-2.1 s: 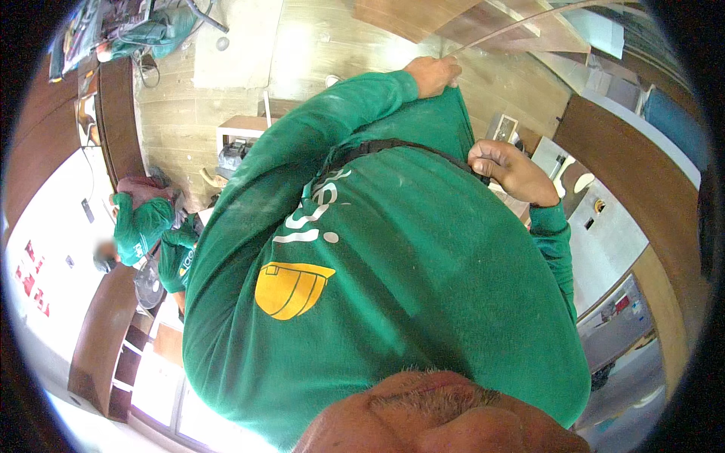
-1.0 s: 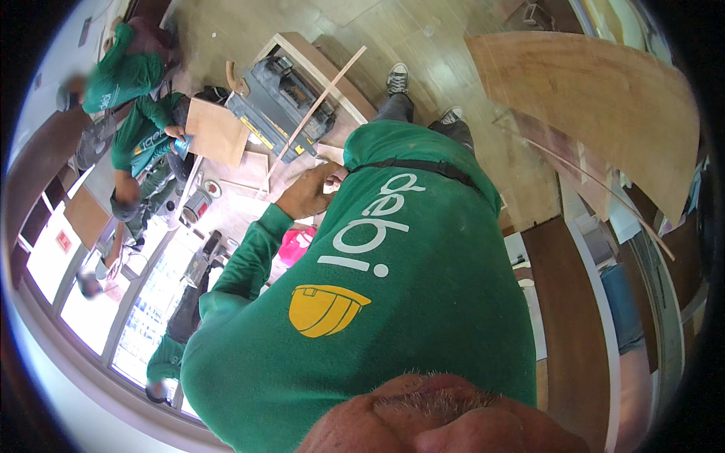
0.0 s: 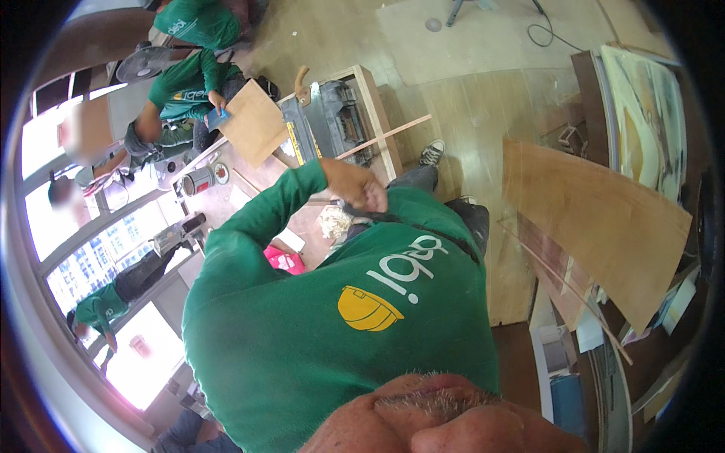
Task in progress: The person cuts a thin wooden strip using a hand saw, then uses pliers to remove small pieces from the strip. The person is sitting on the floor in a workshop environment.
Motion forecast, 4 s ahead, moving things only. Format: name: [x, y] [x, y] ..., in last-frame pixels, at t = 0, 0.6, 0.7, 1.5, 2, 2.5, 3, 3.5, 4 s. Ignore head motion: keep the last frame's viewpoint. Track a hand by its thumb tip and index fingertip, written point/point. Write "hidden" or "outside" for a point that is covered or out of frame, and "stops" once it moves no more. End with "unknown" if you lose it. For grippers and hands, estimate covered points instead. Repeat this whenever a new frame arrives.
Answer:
thin wooden strip: [360, 147] [360, 147] [405, 128] [358, 125] [355, 124] [373, 125] [374, 133] [354, 152] [354, 152]
hand saw with wooden handle: [301, 117] [301, 117] [301, 117] [301, 117] [301, 117] [301, 117] [301, 117] [319, 113] [316, 108]
left hand: [364, 214]/[378, 216] [397, 145]/[397, 131] [398, 136]/[392, 119] [365, 138]/[355, 128] [359, 138]/[351, 131] [365, 135]/[358, 127] [375, 144]/[368, 123] [328, 104]/[302, 105] [327, 102]/[302, 99]
right hand: [481, 304]/[481, 305] [488, 220]/[490, 215] [481, 216]/[485, 210] [482, 196]/[490, 193] [496, 187]/[504, 187] [493, 180]/[503, 180] [497, 171]/[507, 170] [500, 182]/[511, 182] [496, 179]/[507, 178]

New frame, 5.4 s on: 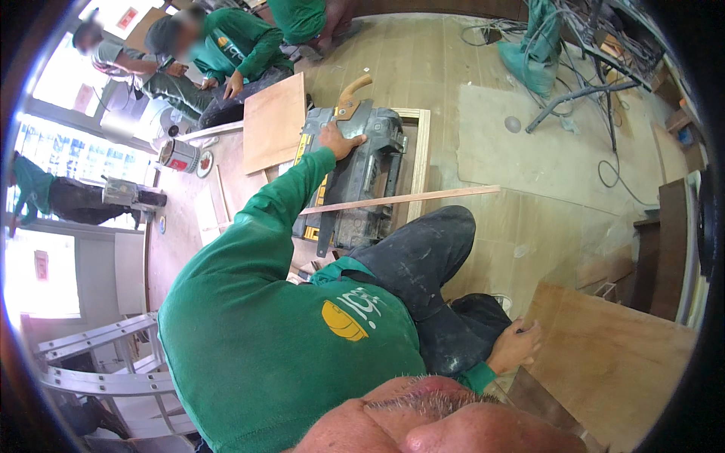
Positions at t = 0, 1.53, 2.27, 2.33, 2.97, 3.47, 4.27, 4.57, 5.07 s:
thin wooden strip: [346, 205] [346, 205] [346, 205] [346, 205] [315, 205] [329, 196] [329, 196] [338, 197] [348, 197]
hand saw with wooden handle: [343, 147] [487, 201] [473, 293] [481, 291] [480, 278] [470, 275] [469, 275] [471, 274] [504, 291]
left hand: [366, 139]/[333, 121] [445, 209]/[479, 158] [427, 203]/[431, 161] [424, 181]/[421, 145] [392, 210]/[398, 197] [402, 199]/[408, 192] [351, 166]/[361, 154] [425, 199]/[431, 178] [450, 207]/[454, 194]
right hand: [522, 321]/[538, 323] [548, 285]/[596, 275] [465, 346]/[470, 338] [468, 344]/[477, 334] [462, 335]/[481, 324] [449, 333]/[461, 330] [454, 331]/[469, 322] [457, 334]/[473, 326] [478, 350]/[493, 343]

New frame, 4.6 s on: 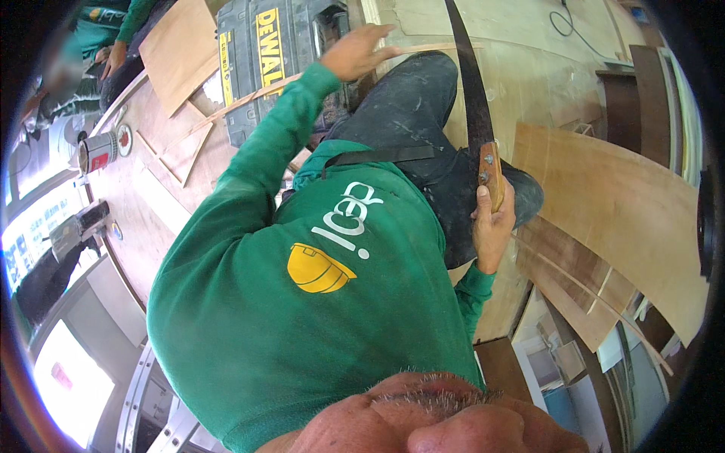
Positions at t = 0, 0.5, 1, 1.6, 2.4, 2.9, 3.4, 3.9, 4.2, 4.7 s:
thin wooden strip: [289, 79] [300, 75] [303, 76] [309, 71] [301, 69] [303, 69] [319, 61] [305, 68] stops
hand saw with wooden handle: [479, 117] [520, 130] [495, 118] [496, 123] [490, 142] [494, 154] [487, 107] [511, 167] [501, 156] [497, 180]
left hand: [394, 51]/[393, 29] [425, 54]/[421, 42] [444, 44]/[436, 42] [448, 40]/[434, 40] [427, 38]/[419, 36] stops
right hand: [486, 185]/[495, 174] [513, 198]/[522, 188] [499, 185]/[510, 171] [502, 187]/[513, 172] [502, 211]/[512, 193] [501, 222]/[512, 201] [487, 155]/[499, 137] [509, 233]/[523, 213] [504, 222]/[516, 202] [506, 246]/[517, 226]

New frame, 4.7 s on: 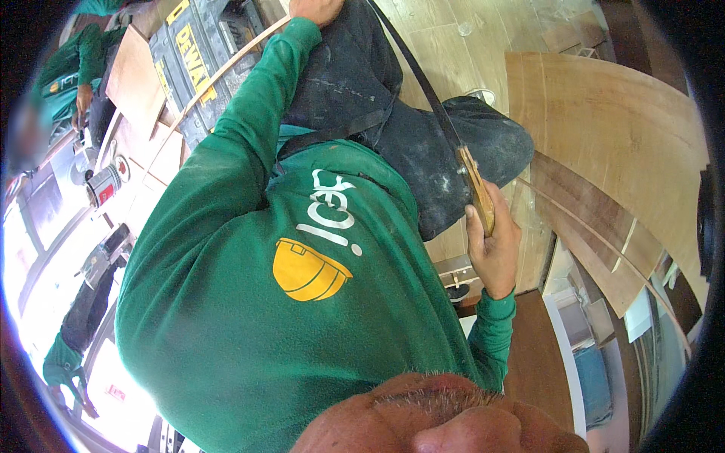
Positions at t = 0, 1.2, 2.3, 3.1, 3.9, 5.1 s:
thin wooden strip: [227, 67] [229, 66] [224, 70] [227, 67] [227, 67] [236, 55]
hand saw with wooden handle: [446, 125] [423, 77] [382, 7] [413, 55] [404, 39] [427, 34]
right hand: [471, 206]/[483, 179] [448, 146]/[459, 117] [402, 52]/[418, 33] [442, 125]/[453, 96] [431, 103]/[445, 76] [454, 99]/[466, 76]

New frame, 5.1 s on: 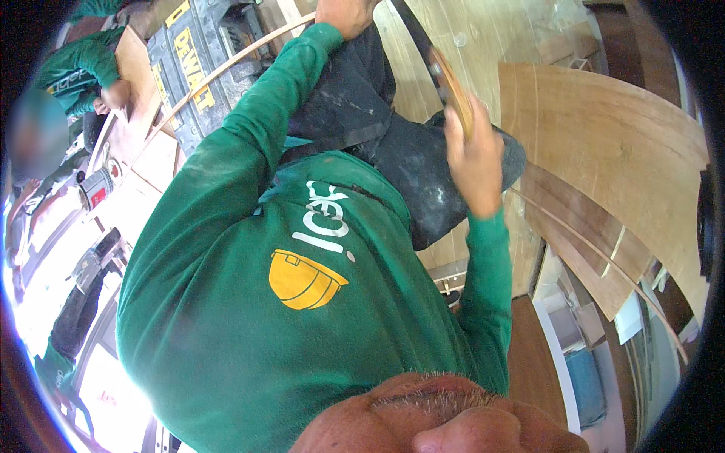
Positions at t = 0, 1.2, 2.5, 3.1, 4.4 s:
thin wooden strip: [236, 61] [239, 57] outside outside hidden
hand saw with wooden handle: [428, 51] [402, 38] [494, 76] [493, 72] [557, 172]
right hand: [452, 115]/[464, 93] [421, 87]/[434, 71] [483, 115]/[492, 106] [481, 113]/[489, 104] [525, 210]/[534, 192]

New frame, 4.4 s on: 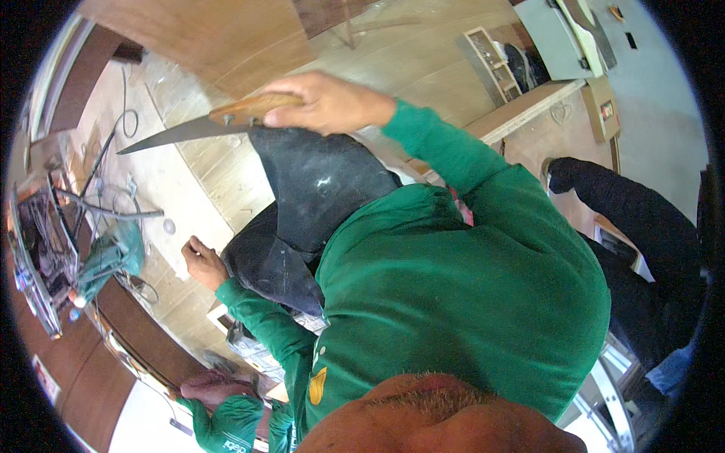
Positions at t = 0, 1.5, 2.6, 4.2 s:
thin wooden strip: hidden [315, 395] [294, 323] hidden
hand saw with wooden handle: [215, 122] [234, 277] [399, 326] hidden
left hand: [194, 237]/[196, 243] [270, 331]/[227, 352] [393, 346]/[408, 340] [254, 282]/[266, 278]
right hand: [269, 124]/[262, 102] [192, 125]/[182, 109] [276, 290]/[268, 285] [257, 276]/[258, 268]

